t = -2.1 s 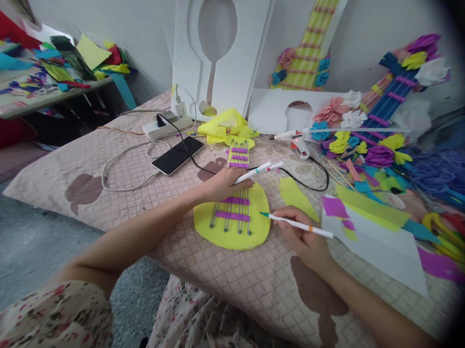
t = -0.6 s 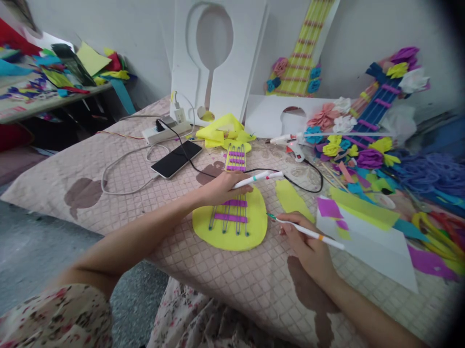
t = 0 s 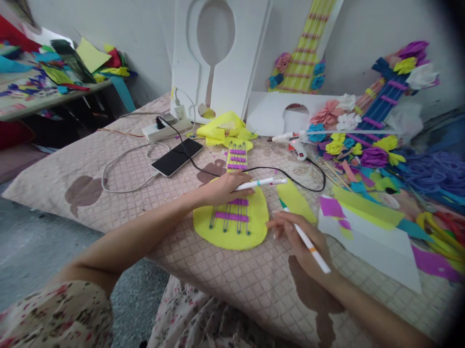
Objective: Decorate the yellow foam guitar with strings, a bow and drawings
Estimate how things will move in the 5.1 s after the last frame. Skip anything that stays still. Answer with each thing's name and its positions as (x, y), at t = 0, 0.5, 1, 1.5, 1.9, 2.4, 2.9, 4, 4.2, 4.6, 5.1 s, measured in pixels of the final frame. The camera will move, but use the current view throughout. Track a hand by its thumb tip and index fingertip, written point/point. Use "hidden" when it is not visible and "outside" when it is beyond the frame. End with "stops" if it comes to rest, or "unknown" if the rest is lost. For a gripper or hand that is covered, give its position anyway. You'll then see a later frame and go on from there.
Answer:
white marker with orange band and green tip: (307, 241) (305, 249) (302, 219) (296, 219) (294, 223) (293, 226) (292, 226) (294, 220) (292, 222) (291, 223) (287, 219)
white marker with pink band: (264, 182) (265, 182) (257, 162) (264, 176) (264, 178) stops
white marker with teal band and yellow tip: (255, 184) (255, 183) (246, 166) (253, 177) (254, 179) stops
left hand: (254, 192)/(254, 192) (255, 192)/(253, 192) (248, 176)/(248, 181) (252, 187)/(252, 190) (252, 189)/(250, 191) stops
right hand: (284, 227)/(273, 218) (283, 238)/(269, 224) (284, 213)/(280, 210) (278, 218)/(274, 213) (275, 221)/(271, 216) (275, 223)/(270, 219) (273, 225)/(269, 220) (276, 220)/(272, 215) (274, 222)/(270, 217) (273, 222)/(269, 217) (271, 218)/(266, 212)

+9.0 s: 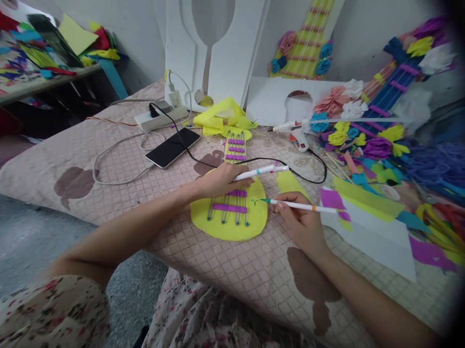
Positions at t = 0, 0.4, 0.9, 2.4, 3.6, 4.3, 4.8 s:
white marker with orange band and green tip: (299, 206) (305, 207) (302, 206) (298, 206) (301, 201) (298, 199) (298, 192)
white marker with pink band: (266, 171) (264, 162) (265, 168) (263, 176) (268, 187) (273, 188) (279, 177)
white marker with teal band and yellow tip: (255, 173) (250, 165) (253, 164) (254, 168) (257, 177) (261, 176) (263, 171)
left hand: (252, 182)/(246, 184) (249, 174)/(249, 177) (254, 180)/(246, 182) (252, 186)/(242, 187) (255, 198)/(244, 195) (261, 199)/(248, 201) (266, 192)/(256, 204)
right hand: (279, 204)/(277, 202) (284, 205)/(281, 203) (282, 204)/(280, 200) (279, 204)/(277, 201) (292, 198)/(282, 193) (287, 198)/(281, 195) (288, 192)/(283, 196)

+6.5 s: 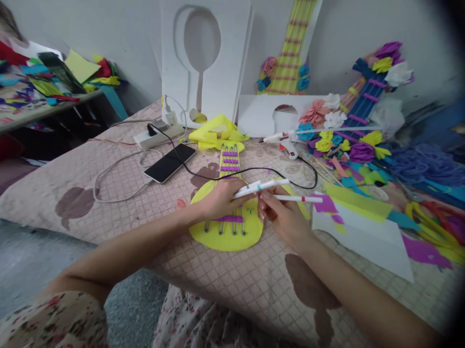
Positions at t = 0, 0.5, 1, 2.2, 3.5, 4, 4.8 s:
white marker with orange band and green tip: (264, 187) (264, 186) (252, 189) hidden hidden hidden hidden
white marker with pink band: (292, 198) (292, 199) (289, 198) (287, 208) (282, 209) stops
left hand: (254, 197)/(245, 200) (261, 203)/(247, 214) (262, 197)/(242, 212) (250, 194)/(249, 200) stops
right hand: (265, 192)/(265, 198) (266, 196)/(268, 206) (264, 193)/(269, 206) (262, 209)/(264, 210) (259, 210)/(259, 211) stops

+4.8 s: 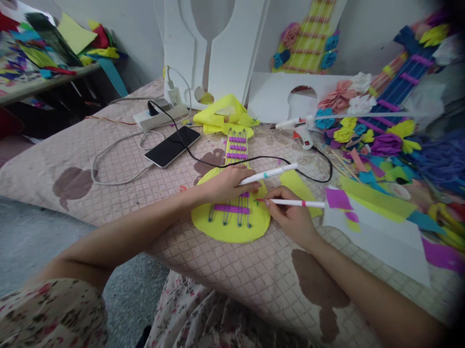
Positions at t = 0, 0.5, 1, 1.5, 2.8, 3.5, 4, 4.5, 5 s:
white marker with orange band and green tip: hidden hidden hidden hidden hidden (280, 185) (277, 192) (281, 194) (286, 189)
white marker with pink band: (292, 203) (293, 203) (293, 203) (292, 203) (295, 203) (313, 198) (313, 197) (306, 195) (306, 188)
white marker with teal band and yellow tip: (268, 174) (268, 174) (268, 175) (268, 174) (268, 174) (261, 179) (266, 185) (269, 188) (273, 183)
left hand: (260, 185)/(256, 191) (260, 185)/(256, 191) (260, 186)/(256, 191) (260, 185)/(255, 191) (259, 186)/(255, 191) (261, 190)/(255, 187) (264, 198)/(252, 192) (268, 199)/(255, 194) (270, 192)/(254, 194)
right hand: (267, 201)/(268, 202) (268, 201)/(269, 203) (267, 201)/(268, 203) (267, 202)/(267, 203) (269, 202)/(269, 202) (295, 190)/(287, 191) (290, 190)/(286, 192) (278, 192)/(280, 195) (286, 188)/(281, 188)

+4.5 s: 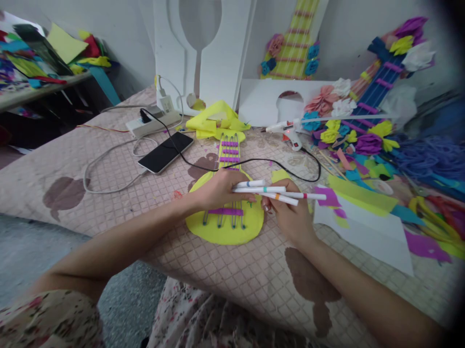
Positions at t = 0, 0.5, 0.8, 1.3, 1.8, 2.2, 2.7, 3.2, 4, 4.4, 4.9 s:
white marker with orange band and green tip: (272, 195) (276, 190) (255, 162) (247, 159) (239, 156) (233, 153) (248, 164) hidden hidden hidden hidden
white marker with pink band: (294, 195) (293, 188) (275, 166) (268, 177) (261, 143) (259, 140) (261, 155) (267, 180) (260, 172) stops
white marker with teal band and yellow tip: (260, 189) (264, 185) (245, 161) (264, 176) (304, 144) (248, 170) (283, 175) (290, 178) (289, 195) stops
white marker with light blue band: (251, 184) (252, 182) (236, 160) (245, 176) (233, 148) (236, 152) (251, 168) (258, 186) (252, 179) stops
left hand: (260, 200)/(247, 196) (260, 194)/(247, 196) (248, 178)/(242, 184) (247, 183)/(242, 186) (242, 163)/(242, 171) (249, 172)/(246, 181) (254, 185)/(245, 174) (252, 191)/(245, 196) (248, 188)/(247, 194) stops
right hand: (268, 193)/(270, 196) (275, 189)/(271, 189) (315, 167)/(300, 167) (284, 188)/(288, 173) (314, 162)/(313, 159) (254, 186)/(250, 186) (259, 182)/(262, 180) (270, 173)/(275, 184) (263, 197)/(265, 200) stops

